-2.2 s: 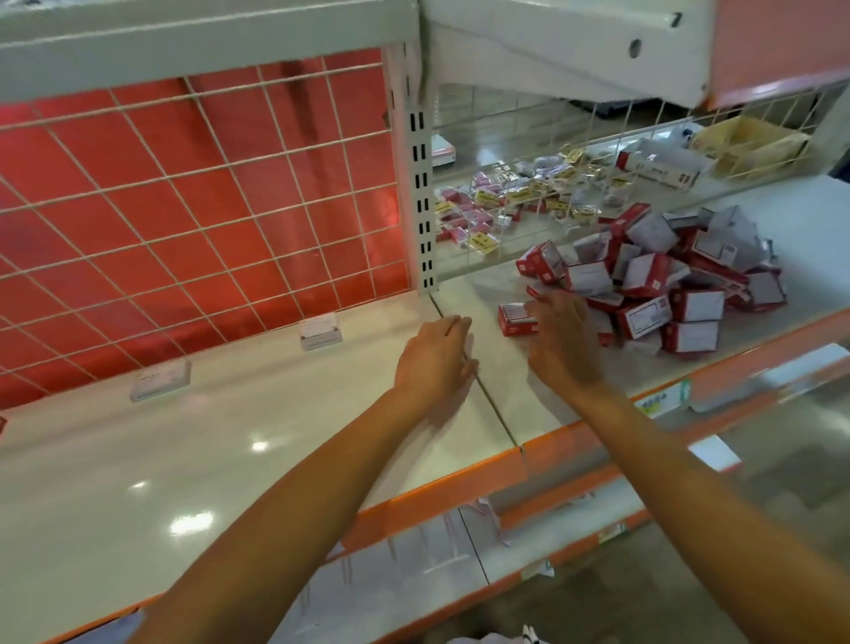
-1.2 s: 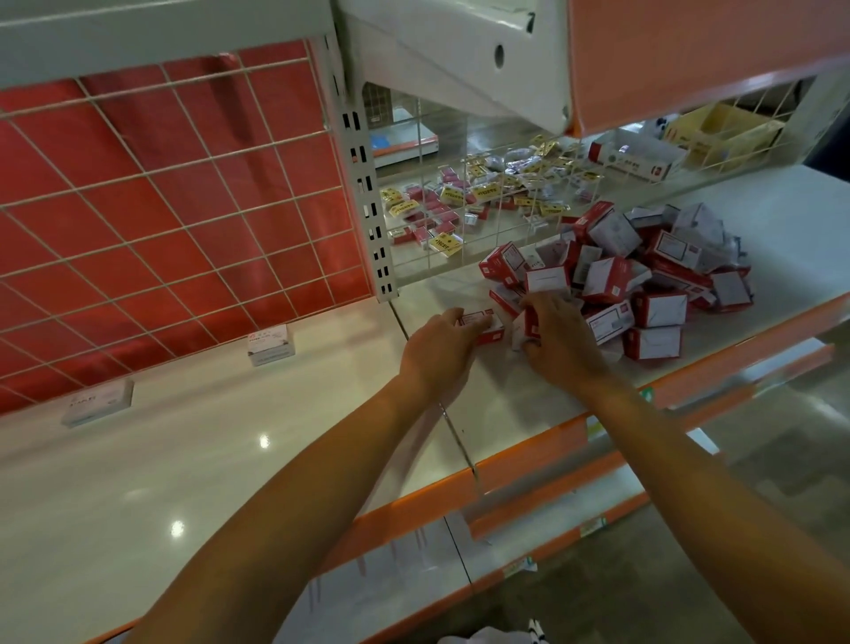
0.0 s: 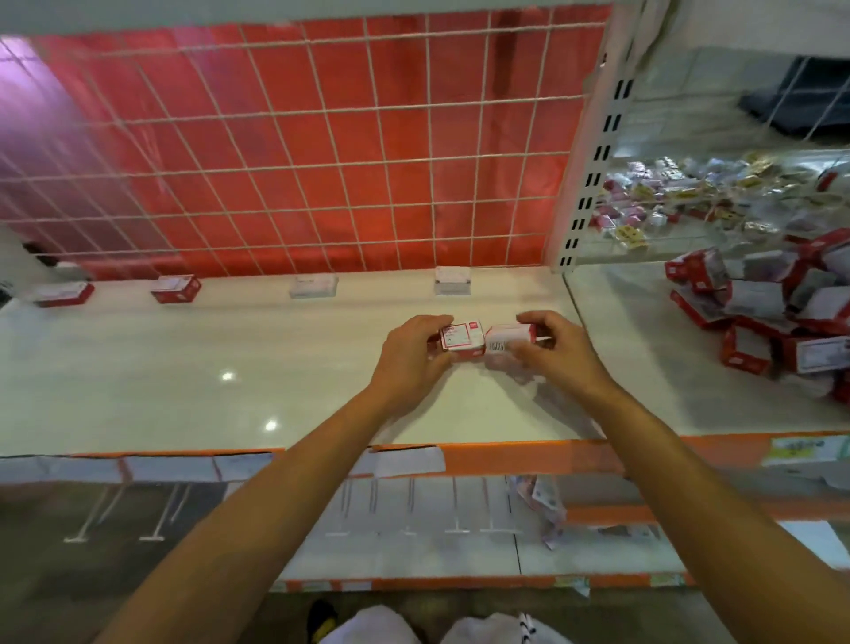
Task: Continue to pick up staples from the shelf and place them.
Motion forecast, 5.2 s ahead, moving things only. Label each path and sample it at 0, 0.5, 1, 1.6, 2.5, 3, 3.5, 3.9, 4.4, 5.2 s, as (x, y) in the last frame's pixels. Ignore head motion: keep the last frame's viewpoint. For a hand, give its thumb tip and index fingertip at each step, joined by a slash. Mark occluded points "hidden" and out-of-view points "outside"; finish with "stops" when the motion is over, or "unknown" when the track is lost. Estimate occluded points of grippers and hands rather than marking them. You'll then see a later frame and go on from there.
red and white staple box: (462, 339) (314, 344) (250, 350) (197, 332) (144, 309) stops
red and white staple box: (510, 340) (345, 349) (273, 337) (244, 325) (201, 293) (188, 284) stops
left hand: (456, 353)/(446, 319) (309, 355)/(313, 325) (254, 363)/(258, 331) (193, 348)/(196, 318) (140, 324)/(148, 299) (145, 318)/(151, 296) (151, 314)/(157, 291) stops
right hand: (509, 340)/(515, 320) (353, 309)/(356, 351) (262, 352)/(293, 321) (242, 334)/(256, 313) (196, 304)/(214, 283) (182, 297)/(189, 277) (190, 298)/(197, 276) (191, 297)/(196, 277) (182, 294)/(191, 276) (192, 299)/(194, 275)

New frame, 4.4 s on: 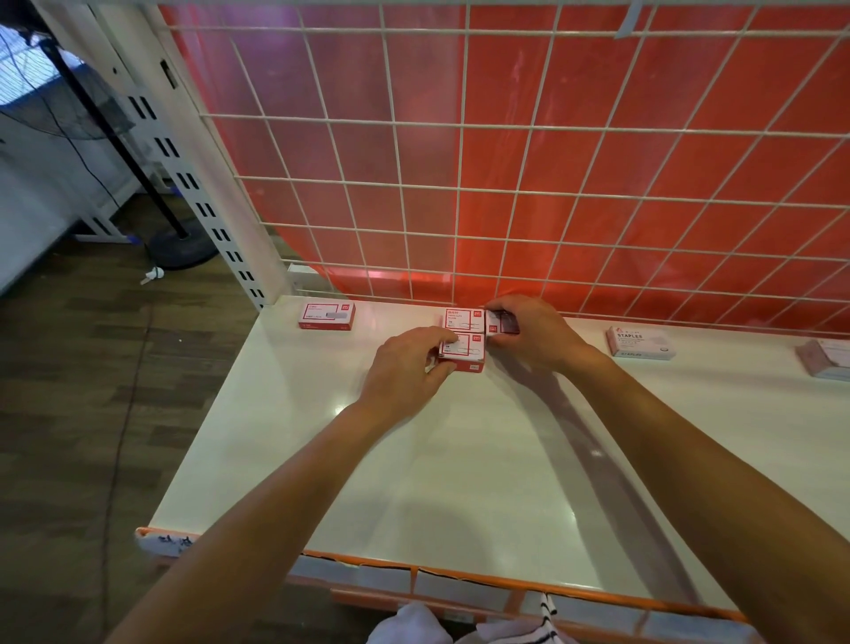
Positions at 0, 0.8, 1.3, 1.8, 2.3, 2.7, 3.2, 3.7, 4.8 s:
left hand: (453, 364)/(451, 333) (453, 365)/(447, 325) (489, 359)/(465, 299) (487, 342)/(467, 299) (477, 380)/(462, 296) (472, 372)/(465, 305) (472, 372)/(463, 303) (524, 367)/(497, 303) (781, 466)/(780, 412)
right hand: (480, 335)/(480, 310) (492, 343)/(486, 310) (492, 286)/(492, 310) (485, 342)/(478, 300) (511, 336)/(512, 304) (498, 339)/(495, 310) (493, 344)/(492, 314) (524, 351)/(528, 316) (788, 481)/(799, 439)

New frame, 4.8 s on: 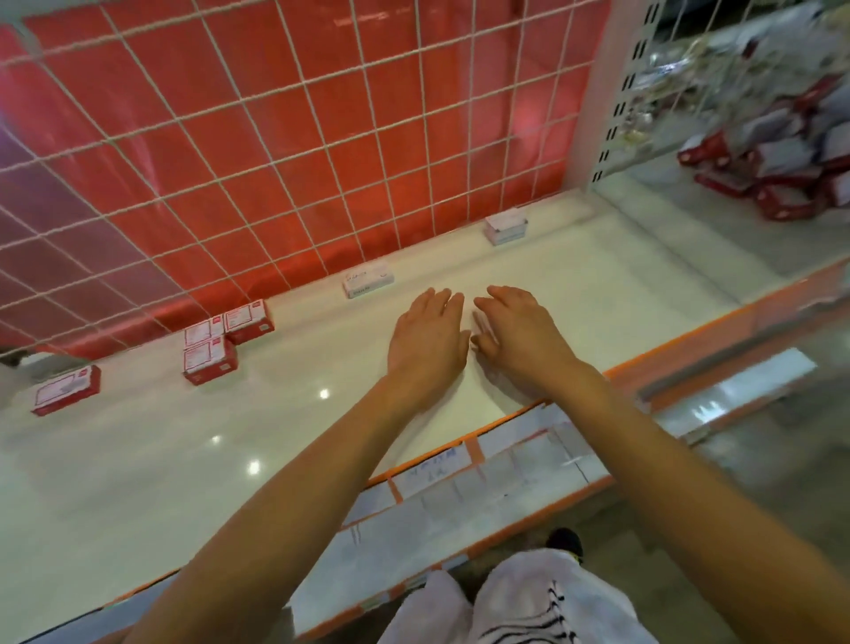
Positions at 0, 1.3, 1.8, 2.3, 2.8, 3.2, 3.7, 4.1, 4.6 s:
red and white staple box: (780, 157) (780, 157) (771, 161) (704, 196) (574, 249) (470, 304) (407, 339) (380, 332) (361, 341)
slim red and white staple box: hidden hidden hidden (760, 178) (621, 252) (520, 301) (432, 330) (405, 316) (390, 328)
left hand: (465, 321)/(457, 282) (783, 188)/(787, 142) (782, 166)/(763, 142) (723, 201)/(716, 178) (579, 259)/(578, 217) (490, 311)/(466, 280) (426, 348)/(405, 309) (421, 349)/(381, 306) (358, 353)/(341, 324)
right hand: (475, 329)/(479, 295) outside/(823, 180) (845, 185)/(812, 181) (750, 185)/(757, 159) (624, 215)/(627, 226) (528, 269)/(511, 269) (435, 311)/(429, 305) (399, 334)/(391, 298) (388, 336)/(363, 307)

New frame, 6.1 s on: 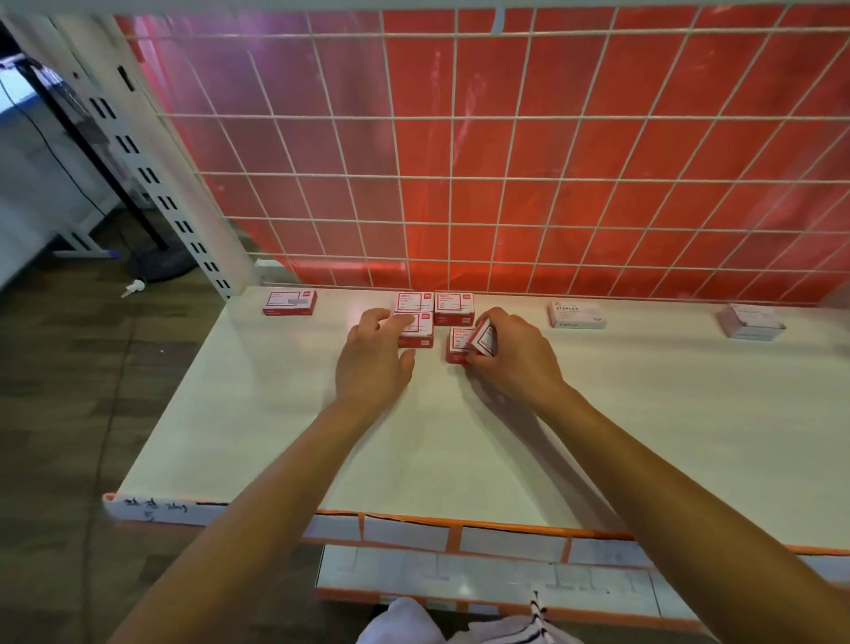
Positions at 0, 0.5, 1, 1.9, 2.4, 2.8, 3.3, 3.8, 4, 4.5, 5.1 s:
red and white staple box: (461, 345) (461, 345) (461, 345) (461, 345) (461, 345) (461, 345) (454, 337) (454, 337) (449, 334) stops
slim red and white staple box: (482, 337) (443, 310) (330, 305) (317, 300) stops
left hand: (414, 347)/(406, 308) (399, 337)/(393, 301) (314, 322)/(308, 290) (316, 312)/(322, 290) (317, 319)/(321, 297) (332, 319)/(336, 290) (337, 322)/(339, 298) (329, 320)/(336, 301) (313, 316)/(316, 304) (332, 324)/(331, 279) (420, 353)/(424, 283)
right hand: (457, 351)/(474, 318) (433, 333)/(445, 296) (344, 319)/(346, 293) (330, 309)/(328, 298) (330, 312)/(327, 306) (358, 295)/(355, 268) (465, 322)/(461, 301) (454, 330)/(455, 307) (446, 332)/(447, 307) (447, 333)/(451, 307) (457, 340)/(459, 315)

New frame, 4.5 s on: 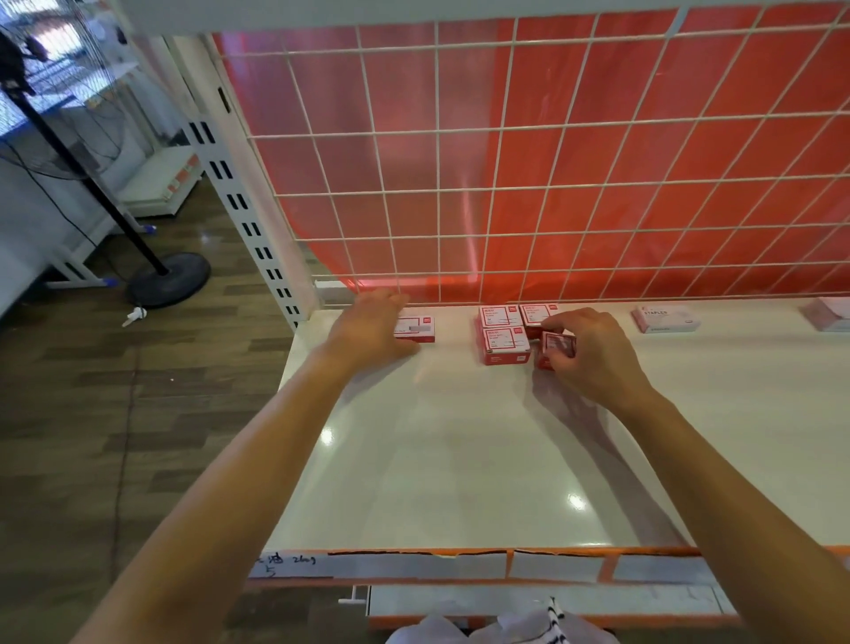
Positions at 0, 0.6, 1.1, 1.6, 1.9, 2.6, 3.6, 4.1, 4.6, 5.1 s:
left hand: (418, 345)/(408, 297) (514, 369)/(506, 296) (513, 367)/(508, 305) (515, 367)/(509, 307) (519, 368)/(508, 303) (671, 381)/(657, 314) outside outside outside outside
right hand: (546, 347)/(544, 319) (556, 354)/(554, 327) (542, 354)/(547, 302) (545, 352)/(544, 307) (540, 353)/(543, 305) (671, 385)/(671, 342) outside outside outside outside

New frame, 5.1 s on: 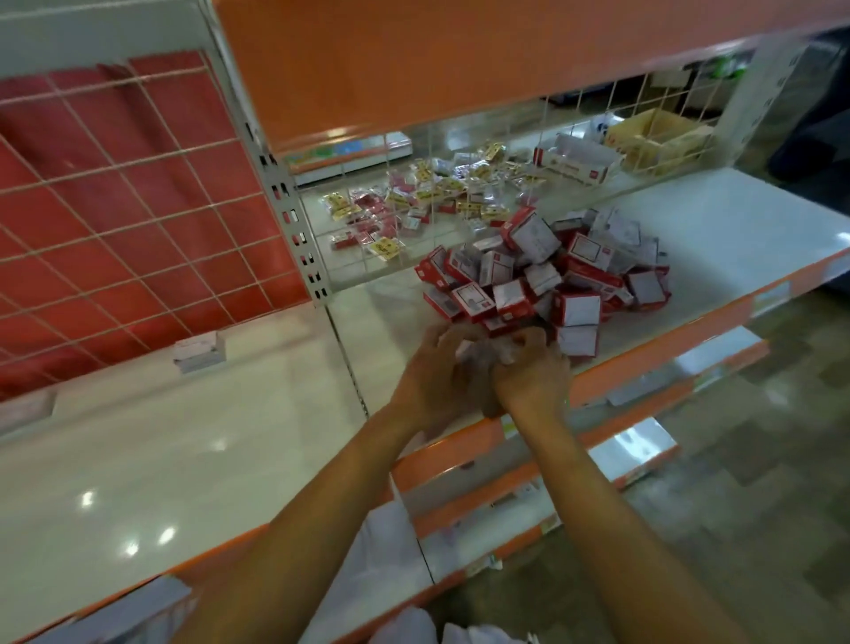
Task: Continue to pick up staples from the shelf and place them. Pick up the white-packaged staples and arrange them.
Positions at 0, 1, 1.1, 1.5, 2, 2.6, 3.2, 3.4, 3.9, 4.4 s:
red and white staple box: (467, 353) (239, 429) (199, 448) (31, 554) (12, 571) (93, 448) (144, 398) (135, 401) (130, 390) (140, 387)
white staple box: (506, 351) (306, 399) (274, 415) (143, 500) (118, 520) (202, 409) (274, 345) (259, 341) (248, 339) (238, 338)
left hand: (472, 362)/(476, 339) (252, 449)/(237, 413) (216, 467)/(199, 432) (53, 580)/(26, 533) (34, 602)/(8, 551) (121, 467)/(100, 415) (165, 419)/(149, 375) (172, 410)/(149, 375) (163, 401)/(129, 368) (160, 404)/(137, 358)
right hand: (488, 344)/(523, 340) (305, 424)/(300, 378) (274, 443)/(260, 399) (141, 541)/(121, 488) (110, 568)/(84, 512) (186, 433)/(184, 395) (272, 349)/(269, 317) (261, 344)/(249, 319) (237, 351)/(219, 326) (229, 346)/(211, 323)

